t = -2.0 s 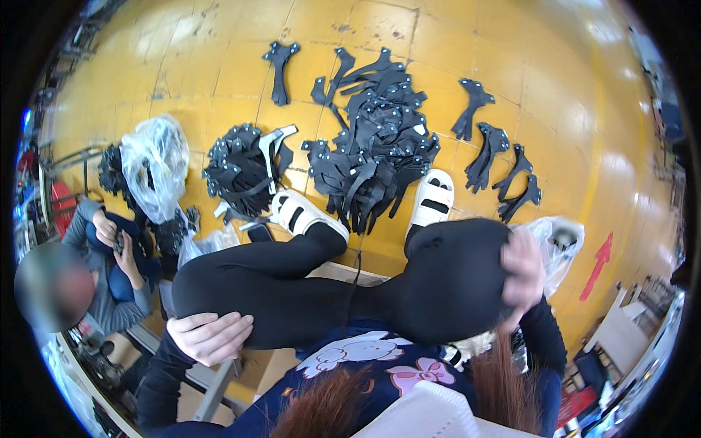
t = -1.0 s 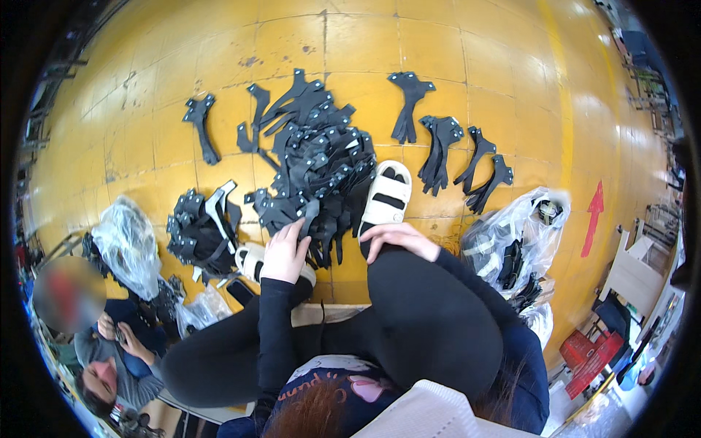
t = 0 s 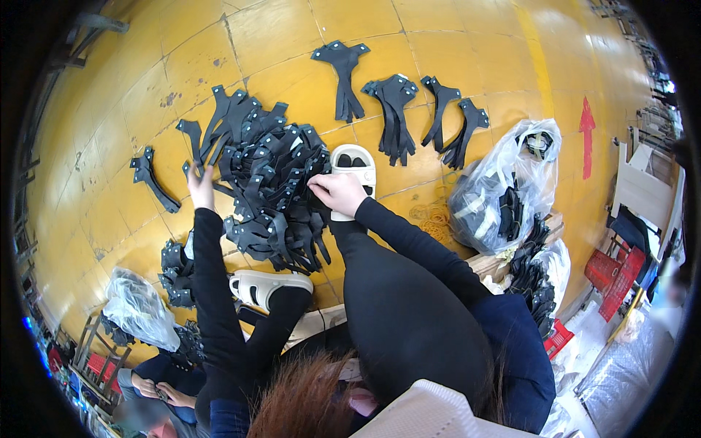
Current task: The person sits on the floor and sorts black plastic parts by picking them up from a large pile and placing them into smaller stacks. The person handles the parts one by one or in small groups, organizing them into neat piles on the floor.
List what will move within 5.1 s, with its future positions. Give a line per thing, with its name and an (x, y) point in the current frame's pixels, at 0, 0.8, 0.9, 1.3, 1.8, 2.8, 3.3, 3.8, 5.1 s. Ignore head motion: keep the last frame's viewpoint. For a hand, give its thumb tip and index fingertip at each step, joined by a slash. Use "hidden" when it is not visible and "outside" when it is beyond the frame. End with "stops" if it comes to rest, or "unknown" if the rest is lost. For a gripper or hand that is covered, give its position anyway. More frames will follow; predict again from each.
black Y-shaped studded strap piece: (194, 138) (205, 141) (204, 141) (193, 140) (220, 176) (193, 186) (310, 149) (476, 125) (461, 126)
black Y-shaped strap piece with white backing: (191, 173) hidden hidden hidden (240, 149) (223, 152) (228, 150) (219, 165) (343, 168)
left hand: (207, 166)/(195, 161) (219, 141)/(206, 139) (218, 143)/(203, 150) (206, 139)/(198, 152) (265, 162)/(237, 143) (218, 185)/(203, 151) (276, 166)/(249, 146) (228, 183)/(220, 168) (336, 206)/(347, 194)
right hand: (314, 188)/(313, 184) (315, 190)/(315, 186) (314, 190)/(314, 187) (316, 189)/(316, 185) (320, 187)/(319, 184) (310, 184)/(307, 178) (331, 158)/(331, 164) (480, 135)/(486, 129) (346, 179)/(338, 171)

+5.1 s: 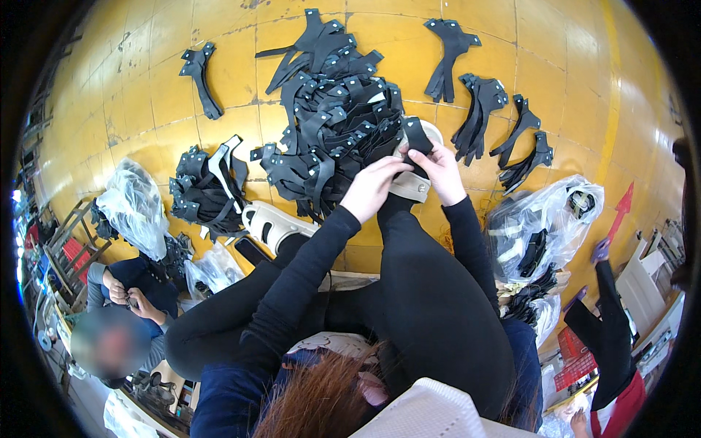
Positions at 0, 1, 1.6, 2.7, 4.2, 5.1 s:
black Y-shaped strap piece with white backing: (417, 142) (539, 155) (539, 155) (539, 155) (539, 155) hidden
black Y-shaped studded strap piece: (294, 96) (283, 100) (322, 131) (329, 130) hidden hidden
left hand: (392, 177)/(407, 169) (290, 110)/(281, 111) (320, 147)/(320, 148) (322, 117)/(317, 112) (269, 205)/(272, 191) (284, 165)/(288, 156)
right hand: (412, 154)/(406, 143) (536, 163)/(544, 157) (519, 140)/(531, 130) (450, 128)/(446, 120) (422, 171)/(418, 166) (296, 102)/(297, 96)

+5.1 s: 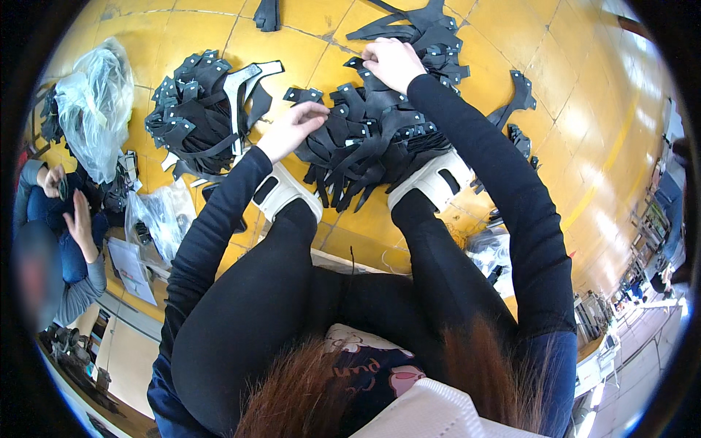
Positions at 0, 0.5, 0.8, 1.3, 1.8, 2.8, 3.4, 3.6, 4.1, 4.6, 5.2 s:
black Y-shaped studded strap piece with white backing: hidden hidden hidden hidden (358, 71) (314, 48) (195, 70) (194, 79) (253, 134) (224, 147) (263, 135)
black Y-shaped studded strap piece: hidden hidden hidden hidden hidden hidden (313, 138) (311, 133) (529, 184) (508, 211) (524, 207)
left hand: (322, 121)/(328, 112) (332, 76)/(335, 63) (320, 48)/(327, 40) (346, 83)/(352, 63) (331, 82)/(334, 73) (294, 47)/(300, 38) (172, 66)/(190, 49) (187, 69)/(201, 60) (260, 134)/(271, 124) (239, 143)/(244, 152) (283, 142)/(287, 140)
right hand: (367, 63)/(369, 57) (381, 74)/(380, 66) (382, 59)/(383, 56) (366, 66)/(363, 64) (379, 67)/(377, 63) (373, 92)/(365, 75) (321, 166)/(319, 148) (314, 173)/(308, 154) (503, 194)/(510, 185) (509, 207)/(507, 200) (590, 170)/(589, 160)

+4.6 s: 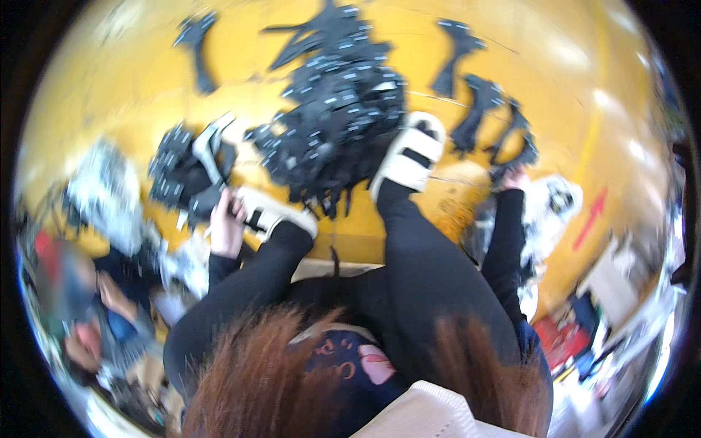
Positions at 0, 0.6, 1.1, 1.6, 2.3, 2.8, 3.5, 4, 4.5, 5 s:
black Y-shaped studded strap piece with white backing: (212, 199) (248, 177) (256, 173) (259, 167) (257, 168) (255, 170) (240, 163) (233, 169) (201, 168) (351, 141)
black Y-shaped studded strap piece: (515, 164) (528, 154) stops
left hand: (222, 193)/(230, 197) (264, 177)/(268, 175) (269, 174)/(272, 172) (270, 169)/(277, 170) (268, 167)/(274, 170) (266, 167)/(272, 171) (253, 162)/(261, 161) (247, 172)/(256, 171) (214, 175)/(222, 179) (356, 159)/(356, 155)
right hand: (519, 160)/(514, 154) (571, 83)/(569, 73) (359, 166)/(355, 163) (368, 166)/(363, 158) (344, 121)/(332, 121) (388, 77)/(375, 73) (407, 77)/(390, 81) (442, 77)/(433, 69) (432, 119)/(429, 112) (412, 110)/(409, 100)

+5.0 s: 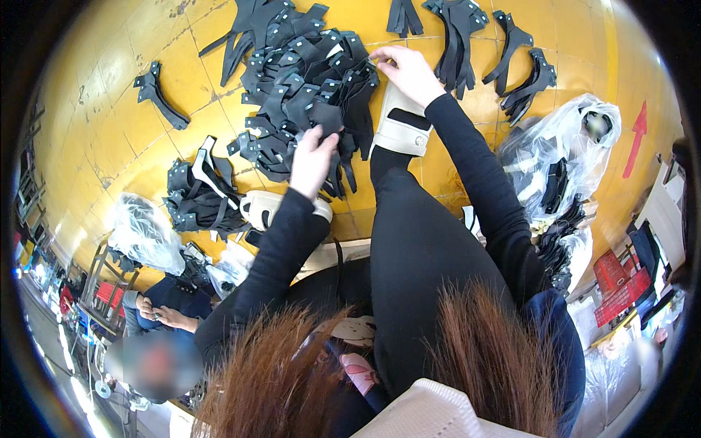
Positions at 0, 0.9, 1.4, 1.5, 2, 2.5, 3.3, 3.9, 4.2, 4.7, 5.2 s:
black Y-shaped studded strap piece with white backing: (325, 118) (344, 126) (343, 124) (344, 125) (312, 117) (265, 112) (281, 110) (231, 107) (240, 108) (228, 102) (221, 93)
left hand: (334, 136)/(335, 131) (357, 141)/(356, 142) (356, 141)/(353, 137) (356, 141)/(353, 139) (332, 122)/(331, 118) (288, 109)/(288, 103) (302, 114)/(299, 115) (248, 100)/(252, 104) (257, 101)/(260, 107) (244, 99)/(254, 93) (237, 86)/(243, 101)
right hand: (380, 63)/(374, 54) (363, 59)/(356, 53) (362, 64)/(355, 57) (362, 63)/(355, 56) (346, 36)/(343, 28) (338, 27)/(338, 20) (333, 37)/(328, 29) (336, 53)/(331, 53) (340, 40)/(336, 40) (313, 26)/(301, 7) (314, 20)/(304, 4)

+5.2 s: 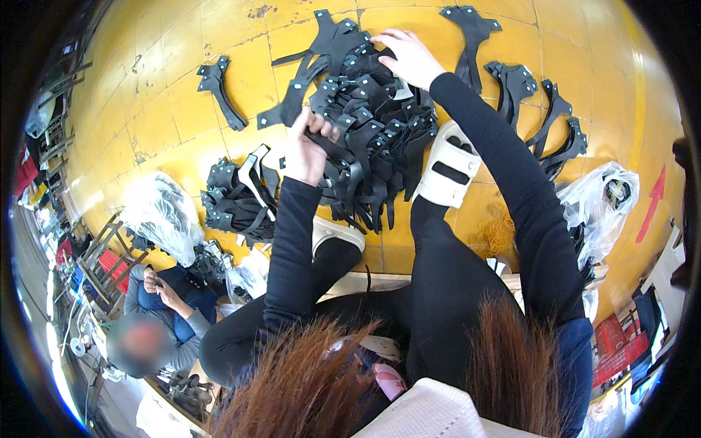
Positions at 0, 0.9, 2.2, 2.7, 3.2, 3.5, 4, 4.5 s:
black Y-shaped studded strap piece with white backing: (288, 109) (323, 28) (332, 30) (333, 27) (313, 25) (288, 45) (279, 93) (292, 113)
black Y-shaped studded strap piece: (326, 38) hidden hidden hidden (337, 41) (330, 42) (289, 74) (324, 98)
left hand: (306, 107)/(308, 123) (327, 40)/(314, 37) (321, 40)/(319, 23) (325, 37)/(317, 24) (321, 36)/(308, 32) (307, 51)/(298, 44) (291, 92)/(278, 86) (328, 109)/(316, 108)
right hand: (383, 59)/(375, 41) (444, 75)/(440, 65) (424, 99)/(420, 90) (424, 101)/(420, 93) (427, 103)/(423, 94) (431, 99)/(427, 92) (437, 100)/(433, 96) (404, 121)/(397, 98)

